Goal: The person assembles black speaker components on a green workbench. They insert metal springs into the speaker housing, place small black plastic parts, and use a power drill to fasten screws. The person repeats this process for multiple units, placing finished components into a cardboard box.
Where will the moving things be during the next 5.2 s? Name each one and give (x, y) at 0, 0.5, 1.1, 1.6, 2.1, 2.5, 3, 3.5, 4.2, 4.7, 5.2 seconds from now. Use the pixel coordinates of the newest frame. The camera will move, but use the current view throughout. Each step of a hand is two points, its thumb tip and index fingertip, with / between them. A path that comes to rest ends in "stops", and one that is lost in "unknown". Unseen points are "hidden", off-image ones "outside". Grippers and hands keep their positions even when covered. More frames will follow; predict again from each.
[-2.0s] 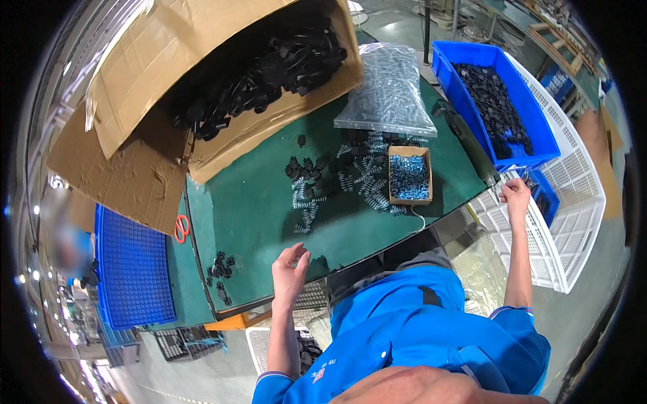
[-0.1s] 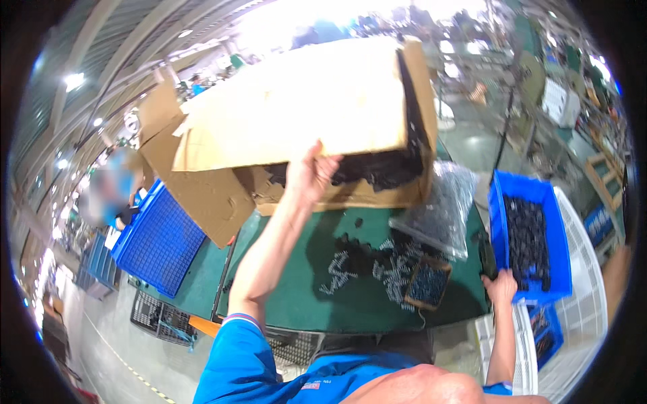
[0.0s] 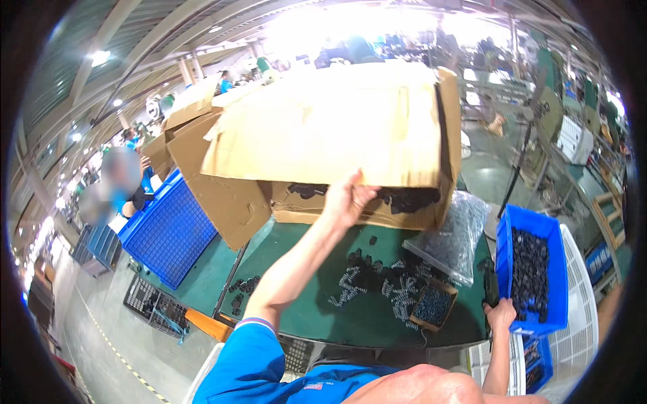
large cardboard box: (323, 151) (337, 159) (333, 151) (337, 147) stops
left hand: (355, 168)/(365, 169) (389, 175)/(400, 175) (394, 164)/(405, 178) (300, 64)/(311, 69) (458, 56)/(469, 64) (213, 70)/(224, 64) (334, 313)/(338, 305) (335, 308)/(338, 302) (336, 308)/(339, 302) (336, 308)/(338, 301) (331, 312)/(334, 305)
right hand: (484, 308)/(499, 306) (499, 294)/(510, 297) (481, 308)/(493, 306) (514, 291)/(514, 290) (512, 316)/(512, 312) (521, 304)/(524, 295) (491, 348)/(493, 346) (489, 359)/(491, 354) (481, 358)/(484, 361) (492, 355)/(494, 353) (490, 350)/(493, 346)

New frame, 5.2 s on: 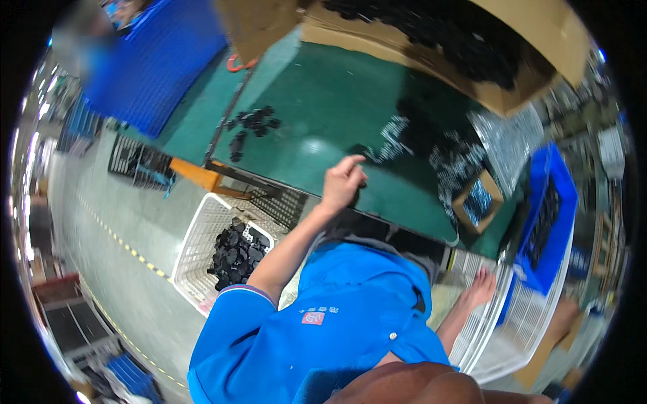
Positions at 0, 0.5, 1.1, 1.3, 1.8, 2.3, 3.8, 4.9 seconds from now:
round black plastic housing: hidden hidden hidden hidden hidden (420, 37) (419, 208) (419, 208)
left hand: (359, 168)/(363, 160) (355, 169)/(358, 160) (387, 170)/(380, 138) (396, 144)/(379, 112) (425, 69)/(414, 45) (416, 34)/(413, 35) (408, 177)/(416, 168) (437, 151)/(435, 150)
right hand: (490, 276)/(492, 273) (483, 281)/(487, 277) (489, 280)/(491, 274) (491, 278)/(490, 273) (514, 130)/(525, 119) (477, 57)/(496, 45) (422, 159)/(430, 146) (435, 165)/(434, 165)

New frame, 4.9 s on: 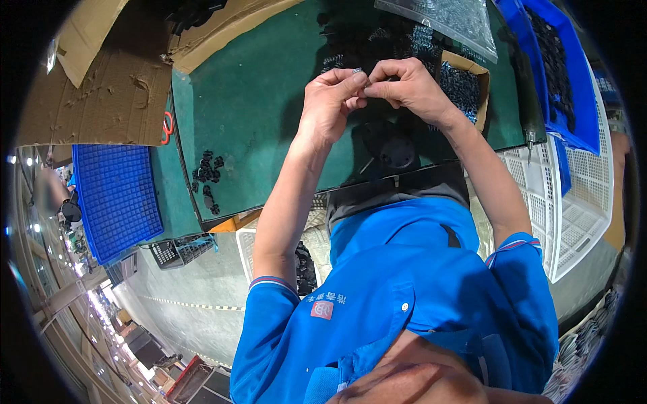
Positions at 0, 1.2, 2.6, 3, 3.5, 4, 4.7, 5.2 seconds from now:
round black plastic housing: (390, 146) (390, 146) (401, 147) (391, 151) (394, 164) (406, 185) (386, 163) (389, 163)
small black plastic part: hidden hidden (413, 118) (401, 118) (405, 127) (410, 150) (396, 144) (397, 147)
left hand: (360, 74)/(360, 74) (363, 90)/(360, 83) (399, 123)/(398, 117) (385, 128)/(383, 98) (376, 134)/(393, 131) (386, 162)/(396, 151) (392, 153)/(389, 129) (391, 162)/(393, 138)
right hand: (368, 92)/(369, 91) (395, 83)/(409, 68) (412, 125)/(417, 115) (397, 124)/(406, 118) (405, 135)/(408, 120) (410, 157)/(413, 144) (404, 146)/(399, 138) (404, 155)/(403, 144)

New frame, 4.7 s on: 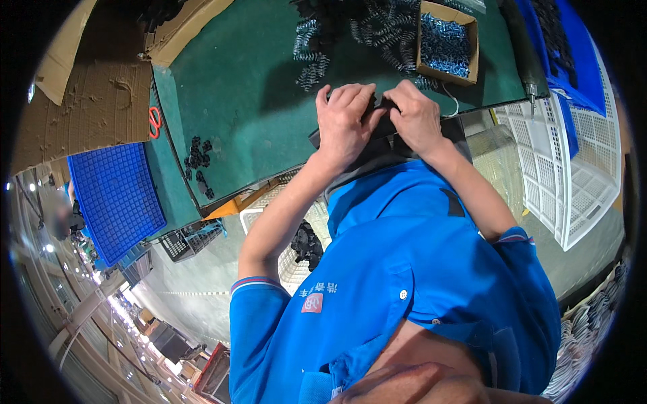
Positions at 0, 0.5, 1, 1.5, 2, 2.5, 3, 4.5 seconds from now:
round black plastic housing: (374, 123) (378, 123) (382, 127) (373, 120) (377, 125) (375, 122) (376, 124) (358, 110)
left hand: (380, 113)/(373, 87) (380, 122)/(380, 96) (376, 120)/(382, 95) (373, 109)/(367, 83) (374, 121)/(366, 96) (374, 121)/(368, 94) (377, 121)/(365, 98) (367, 100)/(362, 94)
right hand: (393, 104)/(386, 96) (394, 114)/(391, 102) (392, 117)/(389, 101) (385, 115)/(380, 94) (386, 119)/(382, 99) (387, 110)/(386, 103) (387, 110)/(382, 96) (381, 100)/(376, 84)

